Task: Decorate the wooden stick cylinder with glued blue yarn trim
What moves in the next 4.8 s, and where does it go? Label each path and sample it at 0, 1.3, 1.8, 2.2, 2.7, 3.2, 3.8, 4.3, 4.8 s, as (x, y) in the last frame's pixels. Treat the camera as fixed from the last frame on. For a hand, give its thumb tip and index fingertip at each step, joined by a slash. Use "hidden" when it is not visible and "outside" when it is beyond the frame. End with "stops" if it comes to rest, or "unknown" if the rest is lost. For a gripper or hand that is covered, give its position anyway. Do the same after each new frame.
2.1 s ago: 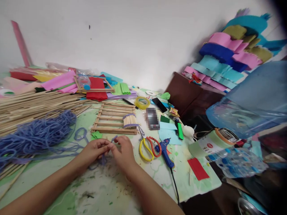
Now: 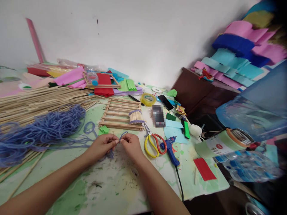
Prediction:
short blue yarn piece: (120, 138) (119, 138) (120, 135) (121, 135) (124, 134) (120, 134) (118, 137) (112, 129) (113, 129)
left hand: (120, 141)/(119, 144) (116, 142)/(119, 144) (117, 145)/(117, 148) (118, 150)/(120, 150) (118, 138)/(117, 135) (120, 139)/(120, 141) (117, 140)/(117, 142) (117, 138)/(114, 137) unknown
right hand: (121, 140)/(120, 143) (121, 141)/(121, 144) (121, 139)/(120, 141) (123, 137)/(119, 138) (126, 134)/(124, 136) (120, 139)/(118, 142) (120, 139)/(117, 143) (113, 146)/(115, 145) (116, 142)/(118, 140)

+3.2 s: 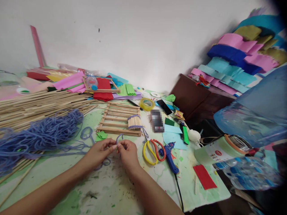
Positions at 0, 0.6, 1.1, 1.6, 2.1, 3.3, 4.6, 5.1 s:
short blue yarn piece: (117, 140) (116, 143) (109, 135) (111, 135) (111, 137) (113, 138) (122, 147) (126, 146)
left hand: (117, 145)/(118, 147) (114, 146)/(114, 149) (114, 144)/(111, 143) unknown
right hand: (118, 145)/(116, 149) (118, 145)/(115, 149) (111, 153)/(112, 151) (114, 149)/(115, 147) (116, 144)/(120, 145) (118, 143)/(120, 144) (122, 139)/(123, 145) (131, 133)/(128, 140)

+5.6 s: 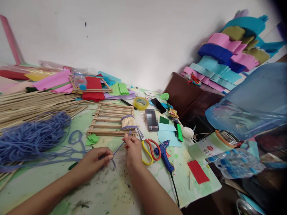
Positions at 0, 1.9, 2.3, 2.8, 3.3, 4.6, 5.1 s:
short blue yarn piece: (119, 148) (110, 140) (112, 145) (112, 147) (111, 144) (117, 142) (116, 139)
right hand: (126, 134)/(122, 140) (119, 142)/(118, 150) (108, 151)/(105, 153) (110, 151)/(105, 157) (110, 150)/(110, 155) (116, 141)/(114, 145) (115, 142)/(113, 145)

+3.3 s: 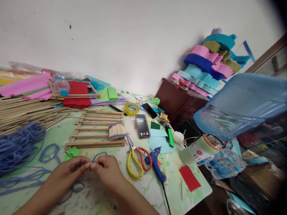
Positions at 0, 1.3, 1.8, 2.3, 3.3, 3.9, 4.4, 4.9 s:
short blue yarn piece: (95, 158) (102, 155) (100, 152) (98, 158) (96, 149) (98, 150) (91, 148) (101, 157)
left hand: (93, 163)/(90, 169) (92, 199)/(95, 196) unknown
right hand: (92, 166)/(92, 172) (101, 155)/(98, 159) (100, 156)/(97, 159) (101, 155)/(97, 160) (98, 159)/(90, 166) (99, 159)/(99, 164) (87, 170)/(87, 174) (99, 157)/(98, 161)

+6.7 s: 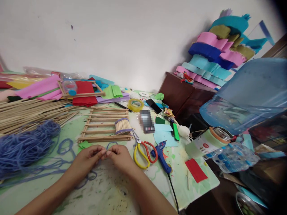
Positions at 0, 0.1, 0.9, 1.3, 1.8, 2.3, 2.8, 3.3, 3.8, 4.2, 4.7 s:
short blue yarn piece: (109, 145) (108, 145) (108, 150) (109, 150) (110, 146) (107, 144) (106, 147) (101, 142) (107, 147) stops
left hand: (108, 152)/(104, 157) (108, 152)/(105, 157) (105, 152)/(105, 154) (106, 159)/(107, 161) (104, 153)/(104, 148) (106, 150)/(111, 149) (104, 152)/(106, 154) (104, 147)/(102, 150) unknown
right hand: (108, 153)/(105, 158) (108, 153)/(105, 158) (111, 151)/(108, 157) (110, 149)/(108, 153) (111, 147)/(109, 151) (109, 150)/(105, 155) (107, 152)/(105, 157) (100, 161)/(99, 164) (109, 153)/(106, 148) (109, 152)/(106, 156) (109, 153)/(106, 157)

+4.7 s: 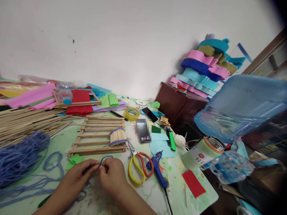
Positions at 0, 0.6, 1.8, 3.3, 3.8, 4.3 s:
short blue yarn piece: (102, 160) (103, 160) (101, 154) (91, 153) (96, 152) (95, 152)
left hand: (99, 165)/(100, 166) (98, 173)/(100, 172) (99, 163)/(101, 157) (95, 160)/(93, 161) (95, 159)/(95, 161) (95, 160)/(95, 162)
right hand: (102, 168)/(97, 173) (104, 162)/(99, 168) (104, 161)/(100, 167) (89, 182)/(86, 180) unknown

